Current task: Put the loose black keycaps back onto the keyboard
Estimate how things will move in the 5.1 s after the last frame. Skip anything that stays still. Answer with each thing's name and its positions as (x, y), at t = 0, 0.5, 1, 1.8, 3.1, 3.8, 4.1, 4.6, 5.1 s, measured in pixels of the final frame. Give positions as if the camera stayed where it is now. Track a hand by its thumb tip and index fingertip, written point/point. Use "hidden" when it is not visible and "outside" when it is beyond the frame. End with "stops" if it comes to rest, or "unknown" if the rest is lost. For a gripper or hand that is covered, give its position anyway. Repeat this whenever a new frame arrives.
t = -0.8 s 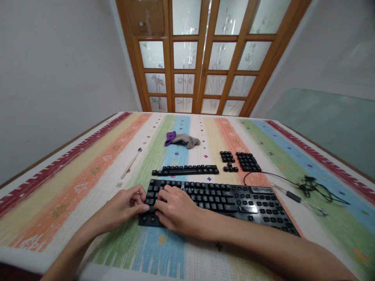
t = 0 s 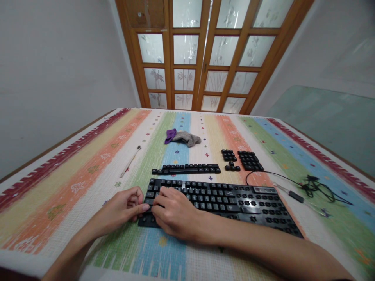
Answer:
small black keycap: (165, 166) (165, 166) (165, 166) hidden (152, 195) (158, 209) stops
small black keycap: (169, 166) (169, 166) (169, 166) hidden (164, 180) (165, 209) stops
left hand: (151, 207)/(140, 207) (151, 207)/(140, 207) (151, 207)/(140, 208) (151, 189)/(146, 191) (156, 199)/(155, 201) (157, 212)/(163, 214) (157, 216)/(163, 217) (156, 214)/(165, 212) (157, 216)/(165, 218)
right hand: (155, 215)/(157, 216) (154, 217)/(156, 218) (152, 217)/(155, 218) (157, 188)/(159, 190) (164, 182)/(164, 182) (166, 219)/(165, 216) (167, 218)/(166, 217) stops

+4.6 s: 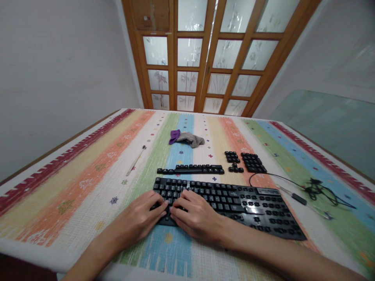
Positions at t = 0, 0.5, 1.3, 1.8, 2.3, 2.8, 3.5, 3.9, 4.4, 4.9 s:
small black keycap: (178, 166) (178, 166) (178, 166) (178, 166) (176, 165) (177, 165) (177, 211) stops
small black keycap: (182, 166) (182, 166) (182, 166) (182, 166) (183, 165) (181, 165) (181, 165) (180, 163) (186, 207) (185, 213)
left hand: (163, 211)/(171, 209) (164, 213)/(171, 215) (163, 213)/(169, 216) (169, 172)/(170, 172) (179, 166)/(179, 167) (178, 165)/(176, 166) (179, 208)/(179, 215) (180, 208)/(180, 213) (180, 208)/(181, 212) (178, 214)/(181, 214)
right hand: (173, 215)/(172, 216) (174, 213)/(173, 216) (169, 218)/(173, 216) (169, 215)/(174, 216) (183, 165)/(183, 165) (181, 166)/(182, 166) (180, 164)/(181, 165) (178, 165)/(177, 163) (188, 209)/(187, 209) (185, 216)/(186, 219)

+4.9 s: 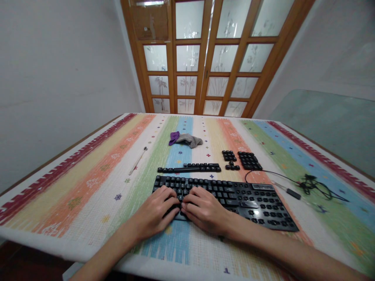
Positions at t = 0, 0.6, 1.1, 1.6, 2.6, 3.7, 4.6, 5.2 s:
small black keycap: (185, 165) (185, 165) (185, 165) (185, 165) (185, 165) (185, 163) (189, 204) (190, 205)
small black keycap: (189, 165) (189, 165) (189, 165) (189, 165) (189, 165) (190, 163) (198, 193) (197, 205)
left hand: (177, 208)/(180, 207) (175, 205)/(180, 205) (178, 208)/(182, 207) (178, 206)/(181, 208) (181, 170)/(183, 167) (185, 165)/(185, 163) (190, 207)/(190, 208) (191, 208)/(192, 210)
right hand: (183, 209)/(184, 212) (184, 208)/(184, 211) (182, 211)/(183, 213) (181, 209)/(186, 210) (194, 163)/(193, 164) (190, 164)/(191, 165) (200, 192)/(200, 196) (201, 208)/(199, 210)

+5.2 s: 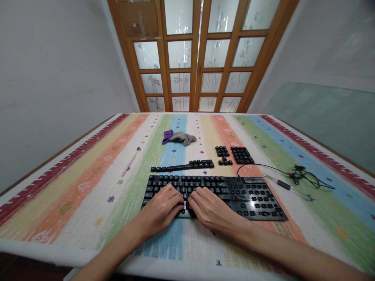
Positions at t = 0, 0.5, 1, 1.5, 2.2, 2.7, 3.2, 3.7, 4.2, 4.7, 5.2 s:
left hand: (183, 205)/(185, 207) (183, 205)/(186, 206) (183, 205)/(186, 207) (183, 205)/(186, 208) (182, 209)/(183, 211) (182, 213)/(185, 211) (185, 206)/(192, 201) (187, 205)/(189, 207) (188, 206)/(188, 208) (180, 207)/(183, 198) (184, 207)/(190, 202)
right hand: (193, 205)/(192, 206) (194, 207)/(190, 204) (192, 206)/(190, 204) (195, 206)/(192, 207) (189, 215)/(194, 218) (192, 211)/(194, 212) (197, 205)/(193, 203) (194, 206)/(197, 209) (197, 207)/(195, 204) (196, 206)/(194, 206) (198, 217)/(190, 211)

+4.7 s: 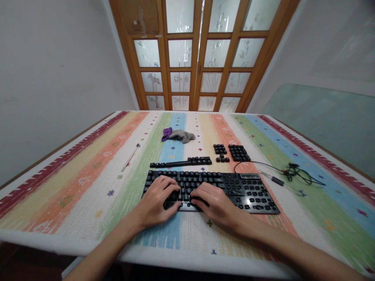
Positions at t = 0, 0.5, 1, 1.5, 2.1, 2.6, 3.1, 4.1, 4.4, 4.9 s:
small black keycap: (189, 159) (189, 159) (189, 159) (189, 159) (188, 158) (187, 157) (185, 156) (195, 193) (194, 196) (197, 197)
left hand: (178, 200)/(181, 192) (182, 201)/(188, 195) (187, 201)/(191, 198) (170, 170)/(175, 170) (152, 160)/(147, 172) (164, 168)/(165, 168) (185, 192)/(190, 178) (191, 194)/(197, 178) (191, 196)/(202, 179) (194, 200)/(202, 180)
right hand: (193, 199)/(191, 199) (195, 210)/(187, 205) (196, 208)/(192, 208) (206, 167)/(202, 169) (188, 157)/(188, 159) (185, 157)/(187, 159) (186, 155)/(185, 158) (199, 193)/(196, 195) (195, 198)/(197, 201) (201, 200)/(197, 203)

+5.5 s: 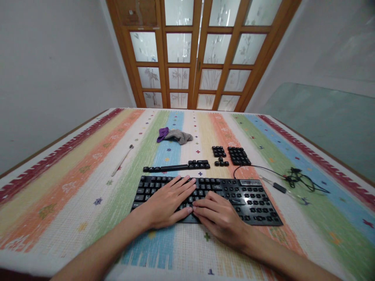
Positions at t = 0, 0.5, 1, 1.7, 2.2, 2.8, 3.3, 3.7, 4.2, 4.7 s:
small black keycap: (190, 162) (190, 162) (190, 162) (190, 162) (190, 161) (202, 181) (201, 206) stops
left hand: (191, 210)/(199, 187) (193, 208)/(194, 210) (194, 209)/(188, 215) (193, 210)/(197, 207) (194, 212)/(199, 195) (194, 212)/(199, 193) (193, 210)/(201, 200) (196, 210)/(201, 206) (200, 211)/(202, 208) (198, 211)/(202, 209)
right hand: (198, 212)/(192, 213) (200, 213)/(193, 214) (199, 211)/(195, 215) (197, 176)/(195, 179) (190, 161)/(189, 163) (205, 182)/(204, 181) (204, 211)/(199, 212) stops

